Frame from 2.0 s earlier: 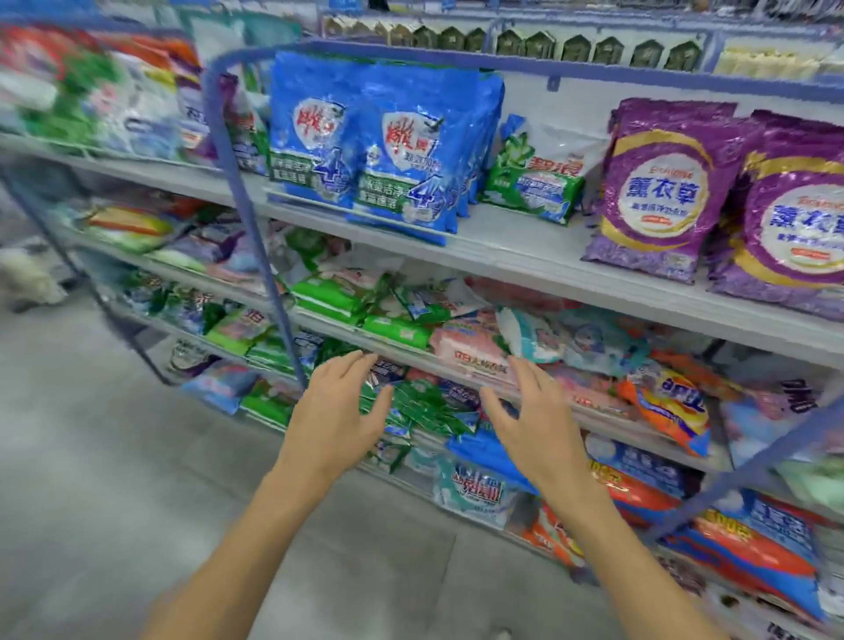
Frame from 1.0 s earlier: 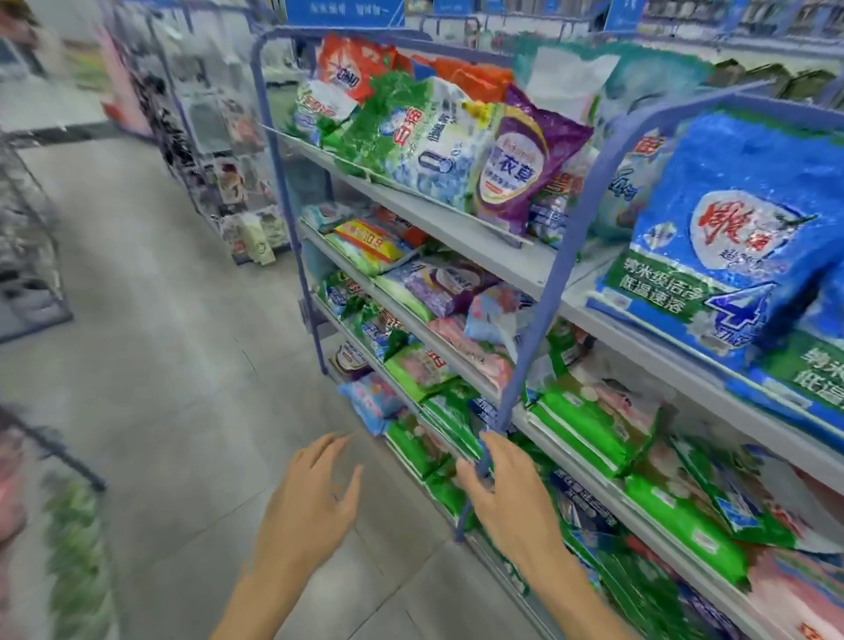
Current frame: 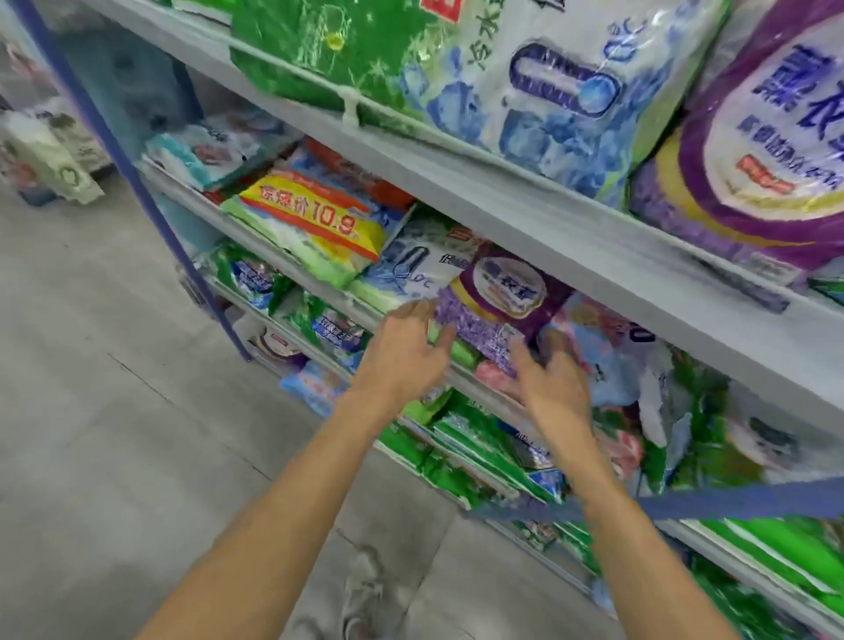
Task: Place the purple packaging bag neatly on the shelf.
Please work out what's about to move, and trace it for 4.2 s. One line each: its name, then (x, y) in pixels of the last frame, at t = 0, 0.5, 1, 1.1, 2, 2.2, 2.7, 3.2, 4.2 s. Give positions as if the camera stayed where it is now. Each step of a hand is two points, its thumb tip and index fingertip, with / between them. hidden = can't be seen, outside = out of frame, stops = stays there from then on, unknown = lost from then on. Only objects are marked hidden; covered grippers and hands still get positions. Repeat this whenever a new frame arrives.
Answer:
purple lavender detergent bag: (501, 301) (501, 293) (472, 335) (471, 361) hidden hidden hidden hidden hidden
left hand: (450, 326)/(433, 304) (465, 293)/(454, 301) (446, 372)/(455, 341) (439, 411)/(448, 360) unknown
right hand: (515, 335)/(536, 330) (497, 310)/(510, 318) (464, 396)/(501, 351) (457, 436)/(495, 382) unknown

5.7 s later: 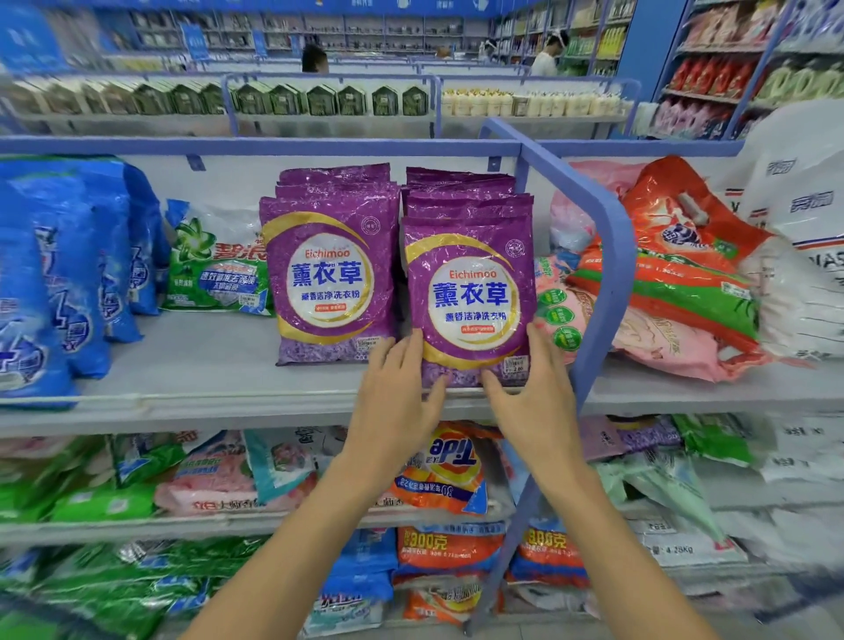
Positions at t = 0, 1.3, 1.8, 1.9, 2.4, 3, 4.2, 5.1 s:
left hand: (447, 374)/(417, 327) outside outside outside outside outside outside outside
right hand: (484, 366)/(529, 318) outside/(33, 549) outside outside outside outside outside outside

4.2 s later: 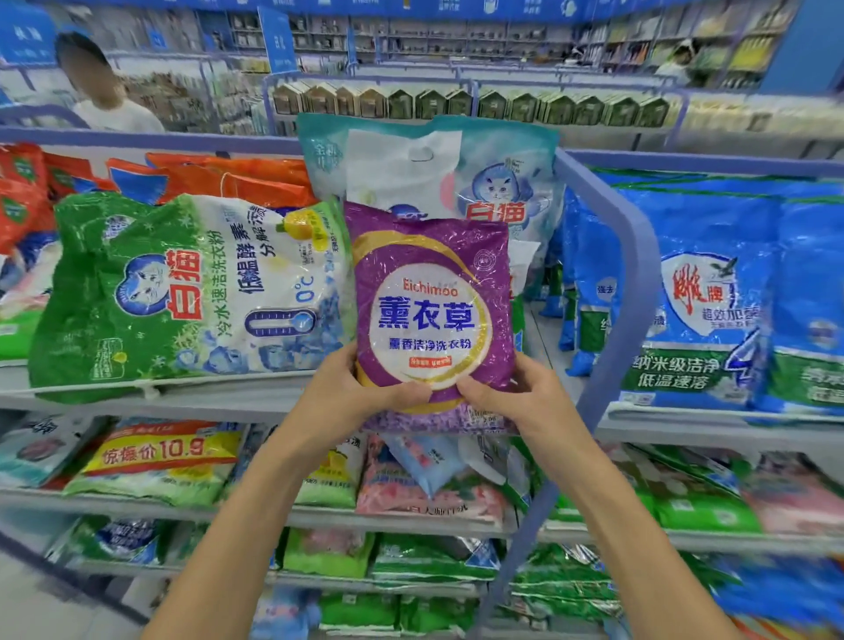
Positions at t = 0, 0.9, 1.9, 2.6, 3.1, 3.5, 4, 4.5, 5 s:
purple lavender detergent bag: (430, 317) outside outside outside outside outside outside outside outside
left hand: (434, 397)/(410, 347) outside outside outside outside outside outside outside outside
right hand: (458, 383)/(461, 352) outside outside outside outside outside outside outside outside

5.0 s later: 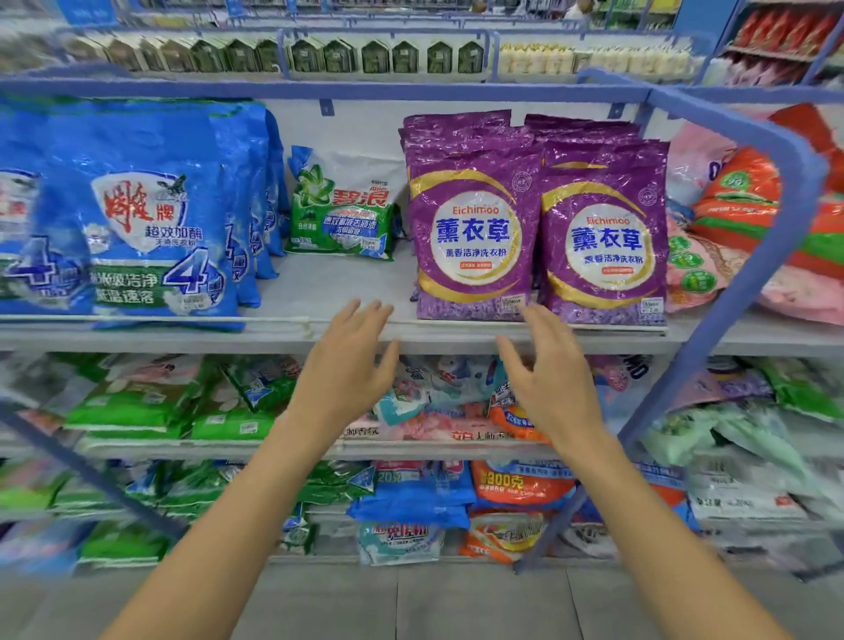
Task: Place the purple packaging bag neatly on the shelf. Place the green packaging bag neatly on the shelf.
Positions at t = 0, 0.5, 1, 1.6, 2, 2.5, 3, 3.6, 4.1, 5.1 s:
green and white Ariel detergent bag: (264, 376) (264, 376) (264, 376) (264, 376) (269, 370) (244, 381) (230, 442) (222, 418) (275, 325) (350, 218)
left hand: (395, 343)/(384, 307) (225, 542)/(217, 494) (148, 598)/(133, 555) (158, 449)/(156, 426) (248, 364)/(247, 370) (232, 396)/(239, 390) (190, 477)/(212, 430) (167, 468)/(203, 414) (193, 287)/(229, 297) (289, 171)/(287, 169)
right hand: (503, 340)/(523, 305) (367, 502)/(402, 453) (285, 541)/(315, 491) (237, 427)/(270, 417) (248, 382)/(258, 412) (252, 396)/(261, 387) (250, 485)/(273, 443) (236, 453)/(267, 416) (302, 308)/(310, 300) (369, 165)/(380, 178)

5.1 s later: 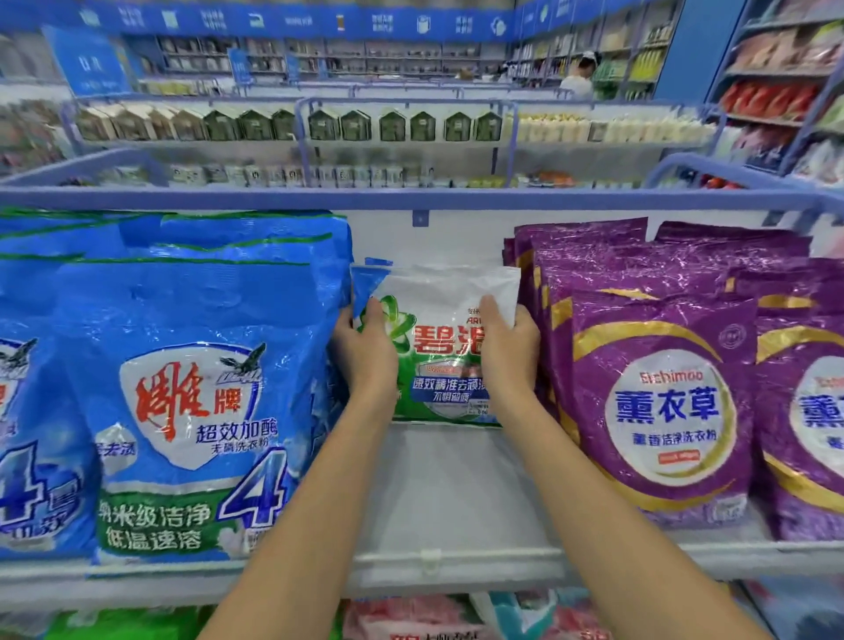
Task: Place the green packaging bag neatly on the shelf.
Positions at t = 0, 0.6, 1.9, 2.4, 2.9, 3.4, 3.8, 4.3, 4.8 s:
green and white Ariel detergent bag: (25, 562) (25, 562) (25, 562) (25, 562) (25, 562) (25, 562) (25, 562) (16, 543) outside
left hand: (371, 297)/(362, 290) (407, 402)/(377, 362) outside outside outside outside outside outside outside
right hand: (482, 292)/(484, 300) (464, 404)/(498, 358) outside outside outside outside outside outside/(29, 567) outside

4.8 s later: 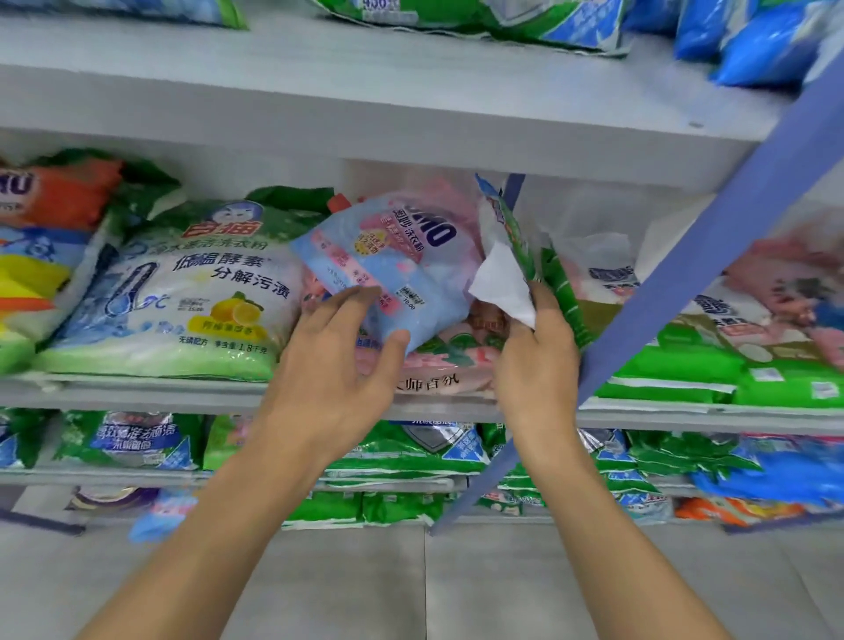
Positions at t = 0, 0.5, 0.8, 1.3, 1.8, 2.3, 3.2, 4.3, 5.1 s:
green and white Ariel detergent bag: (508, 257) (494, 362) (556, 463) outside hidden hidden outside outside outside
left hand: (400, 330)/(378, 291) (385, 358)/(363, 296) (476, 501)/(457, 440) unknown
right hand: (520, 323)/(505, 270) (585, 374)/(545, 352) (662, 420)/(610, 414) outside unknown

